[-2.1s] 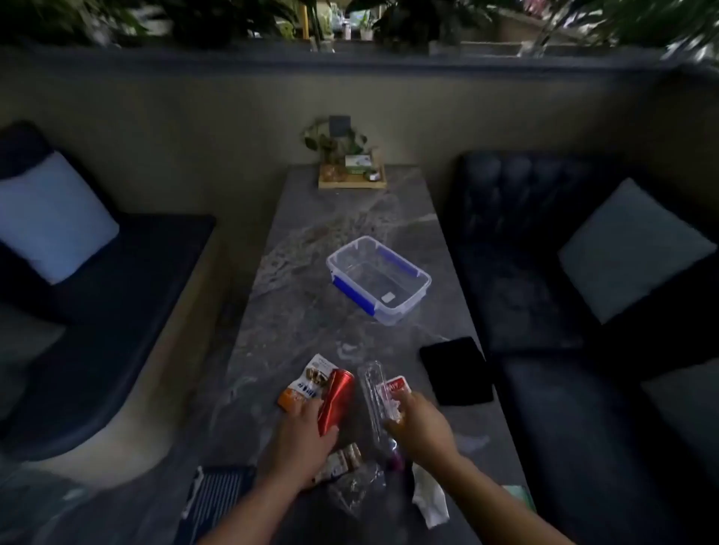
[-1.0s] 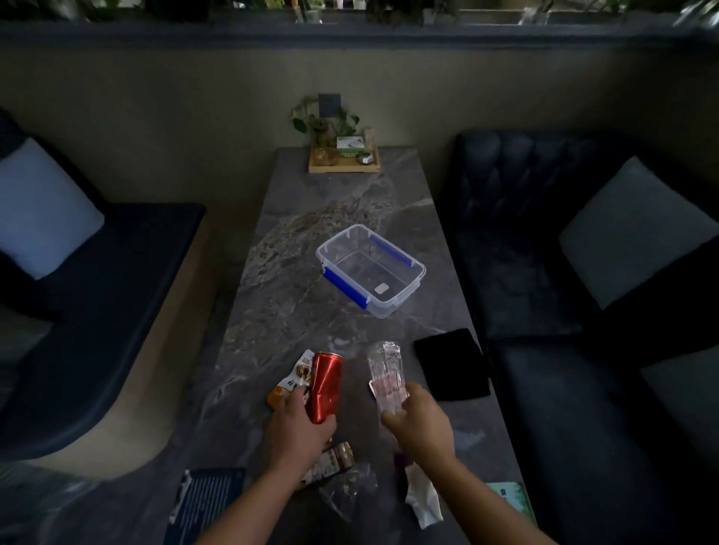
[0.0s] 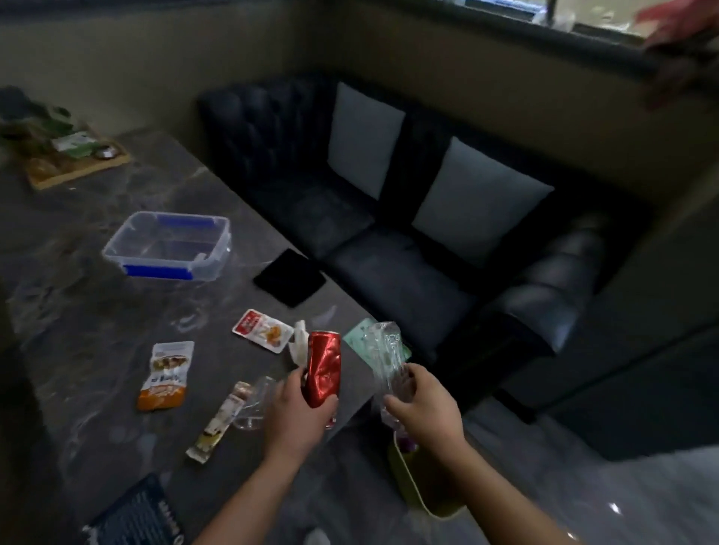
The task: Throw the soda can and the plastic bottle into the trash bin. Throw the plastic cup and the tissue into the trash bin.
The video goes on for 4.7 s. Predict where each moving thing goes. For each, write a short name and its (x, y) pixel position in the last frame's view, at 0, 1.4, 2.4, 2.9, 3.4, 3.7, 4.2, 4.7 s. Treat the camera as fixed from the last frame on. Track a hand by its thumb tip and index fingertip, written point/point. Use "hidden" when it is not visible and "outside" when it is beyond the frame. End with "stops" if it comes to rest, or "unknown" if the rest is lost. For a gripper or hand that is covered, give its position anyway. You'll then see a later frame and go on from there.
red soda can: (324, 371) (421, 447) hidden hidden (415, 447) stops
clear plastic bottle with purple cap: (392, 380) (451, 464) hidden hidden hidden hidden hidden hidden
left hand: (337, 396)/(311, 371) (428, 457)/(416, 449) (426, 457)/(419, 447) (428, 462)/(423, 451) (432, 472)/(424, 458) (445, 496)/(429, 478) (401, 544)/(374, 522) (283, 518)/(262, 496)
right hand: (383, 393)/(398, 365) (450, 470)/(458, 461) (438, 473)/(442, 470) (440, 476)/(443, 464) (451, 479)/(453, 462) (465, 488)/(469, 466) (433, 525)/(426, 486) (318, 490)/(317, 458)

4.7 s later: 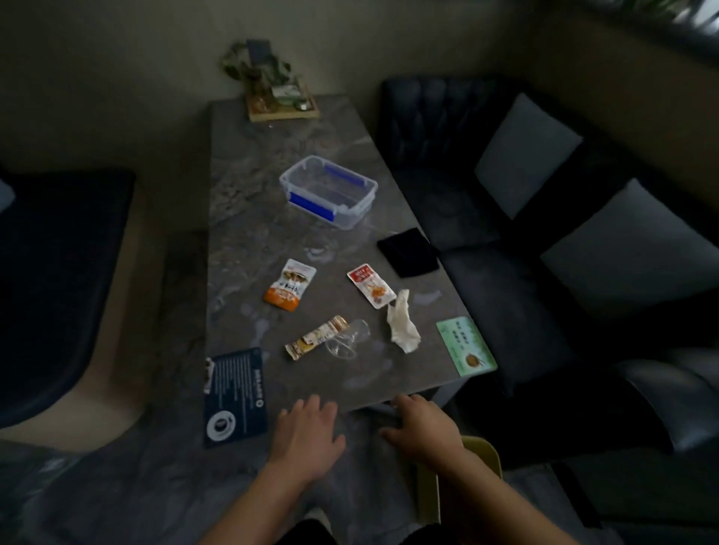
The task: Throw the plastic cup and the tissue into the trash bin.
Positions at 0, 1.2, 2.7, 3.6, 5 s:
clear plastic cup: (347, 339) (350, 326) (472, 488) (469, 492) hidden
crumpled white tissue: (402, 323) (398, 314) (512, 532) (472, 529) (504, 487)
left hand: (345, 431)/(333, 407) (362, 332)/(347, 312) (483, 503)/(471, 473) (468, 496)/(470, 482) (477, 509)/(469, 488)
right hand: (379, 428)/(386, 405) (404, 305)/(396, 302) (525, 529)/(515, 517) (480, 525)/(479, 516) (504, 518)/(503, 500)

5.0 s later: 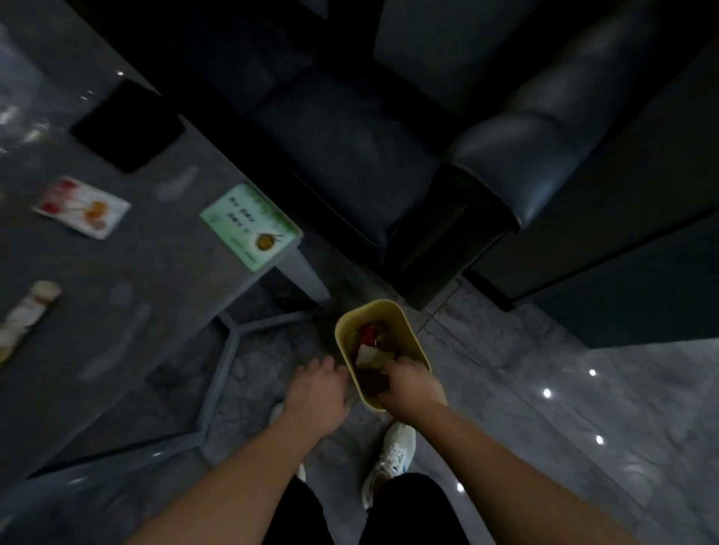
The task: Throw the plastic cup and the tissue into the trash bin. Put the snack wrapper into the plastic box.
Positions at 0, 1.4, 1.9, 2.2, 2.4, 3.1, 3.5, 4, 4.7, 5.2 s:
narrow gold snack bar wrapper: (24, 320) (24, 320) (24, 320) (28, 313) (14, 305) outside outside outside stops
red and white snack packet: (82, 207) (82, 207) (82, 207) (83, 214) (85, 215) outside outside outside stops
left hand: (347, 398)/(337, 379) outside (15, 333)/outside outside outside outside outside outside (23, 305)/(10, 293) (21, 265)/(9, 262)
right hand: (378, 390)/(377, 369) (11, 319)/(20, 285) (56, 218)/(73, 196) (76, 221)/(79, 189) (77, 219)/(81, 189) outside outside outside outside outside/(5, 188)

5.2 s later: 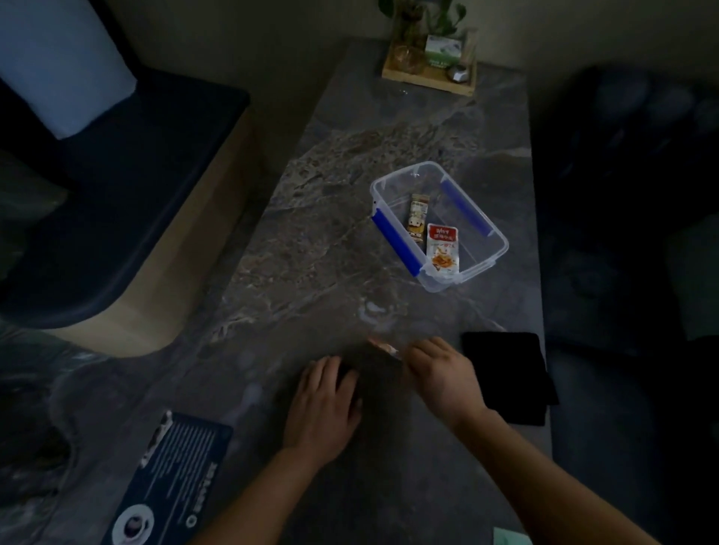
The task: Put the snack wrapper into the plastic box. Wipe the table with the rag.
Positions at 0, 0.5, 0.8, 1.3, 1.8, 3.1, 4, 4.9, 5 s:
orange and white snack pouch: (388, 348) (464, 249) (454, 216) (431, 233) stops
black rag: (508, 375) (508, 375) (508, 375) (508, 375) (508, 368) (433, 542) (357, 487) (252, 464) (276, 426)
left hand: (356, 401)/(348, 377) (364, 397)/(352, 364) (363, 399)/(352, 365) (363, 397)/(352, 365) (363, 396)/(351, 363) (262, 524)/(267, 475) (257, 522)/(264, 481) (198, 500)/(196, 455) (198, 500)/(197, 455)
right hand: (402, 362)/(411, 371) (492, 243)/(480, 258) (478, 211)/(467, 217) (489, 295)/(487, 290) (495, 363)/(504, 339) (401, 541)/(416, 489) (321, 475)/(342, 432) (230, 481)/(235, 433) (256, 415)/(268, 376)

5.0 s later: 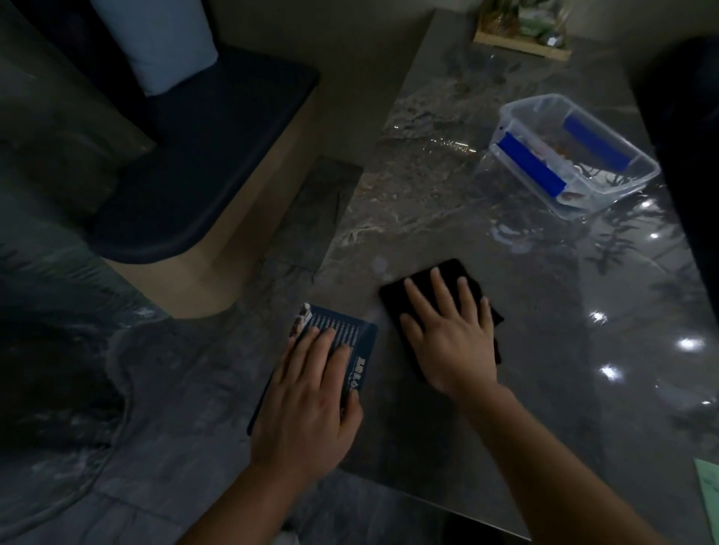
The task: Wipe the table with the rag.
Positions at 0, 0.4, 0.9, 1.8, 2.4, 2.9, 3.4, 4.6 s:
black rag: (440, 315) (457, 307) (411, 301) (443, 341) (559, 403) (600, 462) (671, 460) (688, 325)
left hand: (348, 393)/(339, 351) (349, 393)/(338, 350) (349, 393)/(338, 351) (350, 393)/(338, 352) (361, 384)/(345, 352) (500, 349)/(499, 305) (505, 347)/(497, 302) (489, 335)/(473, 297)
right hand: (407, 310)/(414, 275) (421, 296)/(432, 266) (378, 308)/(382, 270) (413, 362)/(405, 320) (513, 395)/(521, 354) (541, 454)/(550, 406) (607, 447)/(622, 405) (634, 297)/(654, 278)

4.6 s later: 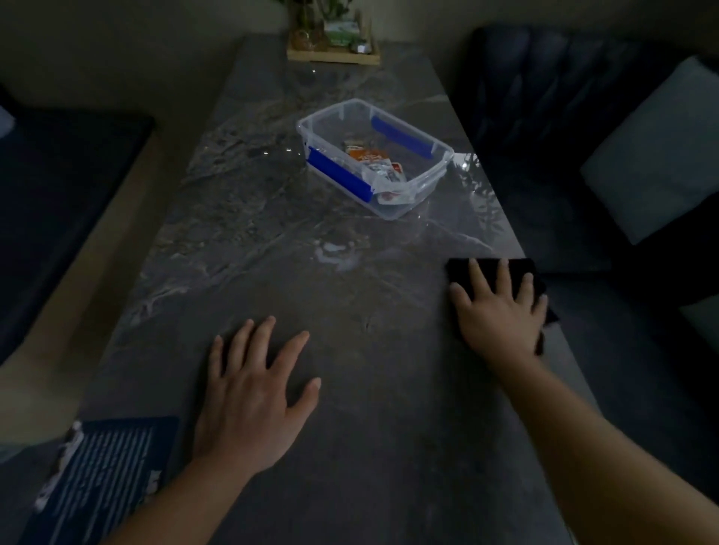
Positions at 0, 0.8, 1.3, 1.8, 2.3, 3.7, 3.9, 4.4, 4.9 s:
black rag: (499, 301) (394, 312) (389, 284) (332, 233) (456, 241) (475, 293) (475, 284) (477, 281) (479, 275)
left hand: (315, 379)/(301, 336) (289, 324)/(279, 287) (285, 322)/(279, 286) (254, 310)/(246, 286) (268, 308)/(253, 290) (368, 318)/(361, 283) (367, 320)/(359, 284) (366, 317)/(359, 282) (311, 384)/(295, 324)
right hand: (456, 283)/(473, 258) (367, 348)/(361, 310) (360, 306)/(360, 275) (299, 238)/(306, 212) (423, 234)/(436, 212) (442, 294)/(450, 264) (442, 283)/(451, 253) (441, 282)/(452, 251) (431, 281)/(444, 253)

